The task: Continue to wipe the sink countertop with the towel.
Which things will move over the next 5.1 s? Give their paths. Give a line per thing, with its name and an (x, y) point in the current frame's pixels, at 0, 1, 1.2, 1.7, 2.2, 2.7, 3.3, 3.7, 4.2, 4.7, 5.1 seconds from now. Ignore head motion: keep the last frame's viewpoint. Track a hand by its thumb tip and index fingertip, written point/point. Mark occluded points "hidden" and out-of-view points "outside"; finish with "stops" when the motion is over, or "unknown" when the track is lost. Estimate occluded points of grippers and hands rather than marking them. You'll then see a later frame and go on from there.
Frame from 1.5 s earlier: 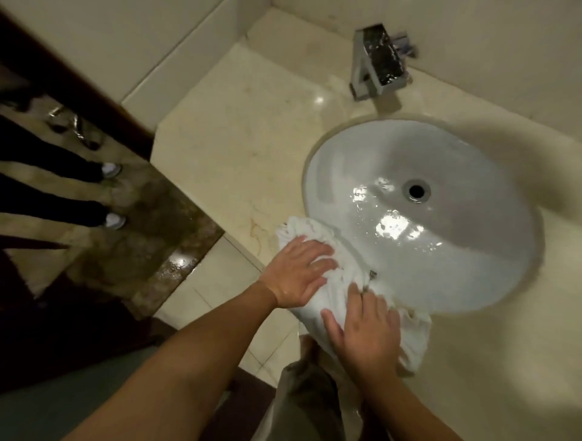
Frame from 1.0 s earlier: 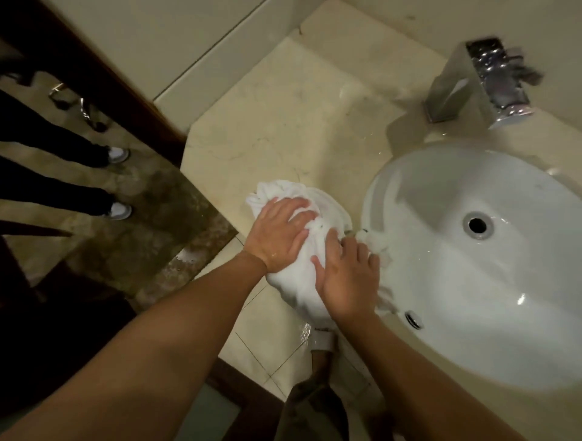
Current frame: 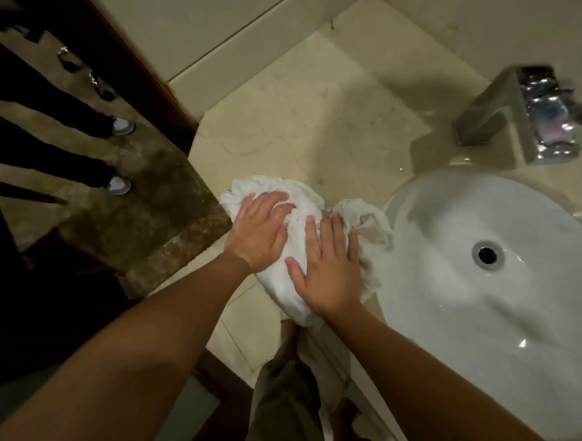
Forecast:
white towel: (298, 241) (271, 210) (273, 211) (273, 132) (358, 99) (323, 176) (344, 108) (372, 67) (307, 154) (293, 148) (323, 121)
left hand: (283, 226)/(287, 210) (251, 203)/(254, 189) (253, 203)/(254, 189) (251, 103)/(251, 101) (351, 70)/(352, 63) (314, 159)/(322, 146) (344, 75)/(350, 66) (367, 37)/(369, 25) (293, 135)/(295, 123) (286, 119)/(291, 109) (318, 95)/(319, 86)
right hand: (294, 255)/(316, 218) (263, 237)/(281, 203) (263, 237)/(280, 202) (268, 137)/(278, 104) (367, 87)/(393, 64) (320, 189)/(347, 174) (346, 106)/(371, 94) (375, 54)/(400, 30) (301, 159)/(324, 143) (294, 146)/(315, 126) (327, 120)/(349, 104)

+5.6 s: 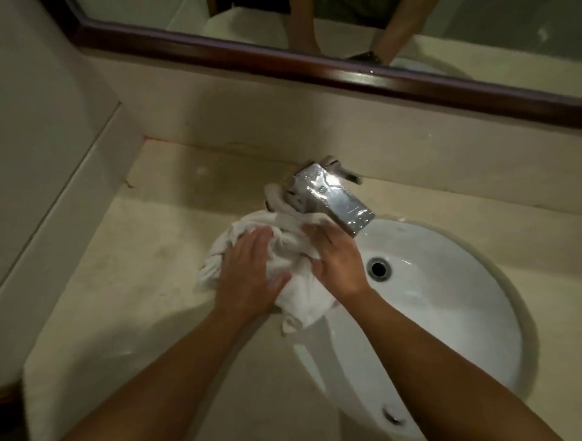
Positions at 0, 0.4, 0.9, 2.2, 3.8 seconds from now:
white towel: (284, 264) (343, 243) (448, 231) outside outside
left hand: (288, 271)/(266, 231) (351, 243)/(324, 225) (444, 216)/(438, 194) outside outside
right hand: (313, 256)/(307, 227) (381, 220)/(369, 197) (478, 229)/(482, 202) outside outside

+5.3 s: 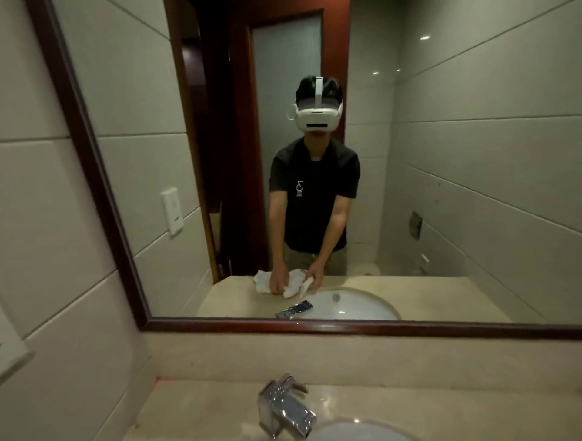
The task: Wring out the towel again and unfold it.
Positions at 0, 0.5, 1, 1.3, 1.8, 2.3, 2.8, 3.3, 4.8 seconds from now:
white towel: hidden hidden (364, 341) (404, 322) (388, 347) (379, 282) (367, 291) (365, 299) (350, 325)

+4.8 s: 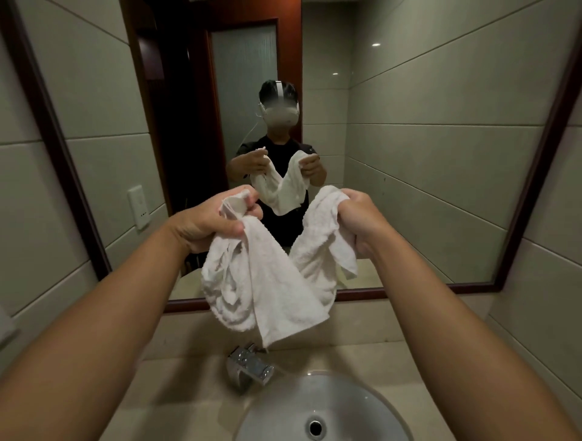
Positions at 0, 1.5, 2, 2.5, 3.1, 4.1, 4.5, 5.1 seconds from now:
white towel: (277, 273) (291, 220) (282, 231) (266, 254) (300, 253) (301, 284) stops
left hand: (251, 237)/(253, 207) (278, 171)/(268, 175) (248, 198)/(240, 191) (264, 214)/(268, 226) (294, 214)/(280, 199) unknown
right hand: (336, 215)/(318, 205) (312, 228)/(283, 223) (298, 224)/(307, 214) (279, 272)/(265, 256) (322, 268)/(293, 258) (299, 286)/(320, 283) unknown

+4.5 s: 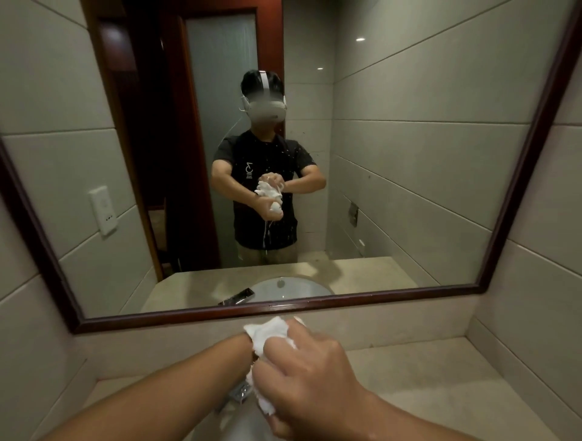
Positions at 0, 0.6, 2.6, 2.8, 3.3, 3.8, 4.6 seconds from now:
white towel: (273, 302) (274, 298) (289, 308) (297, 297) (288, 272) (297, 294) (301, 287)

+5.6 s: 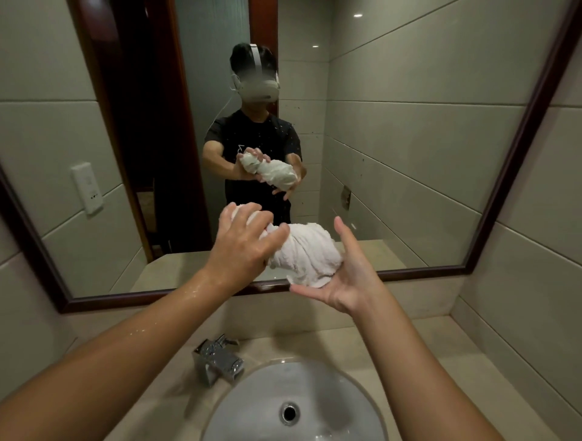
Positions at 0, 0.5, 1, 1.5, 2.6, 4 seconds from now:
white towel: (296, 250) (300, 249) (295, 278) (294, 260) (312, 284) (297, 260)
left hand: (261, 234)/(278, 221) (293, 268)/(284, 230) (308, 307)/(313, 295) (308, 307)/(316, 274) (288, 288)/(318, 248) (307, 300)/(312, 284)
right hand: (331, 218)/(298, 245) (318, 228)/(338, 237) (275, 237)/(291, 234) (299, 232)/(304, 237) (321, 268)/(307, 260) (292, 229)/(312, 229)

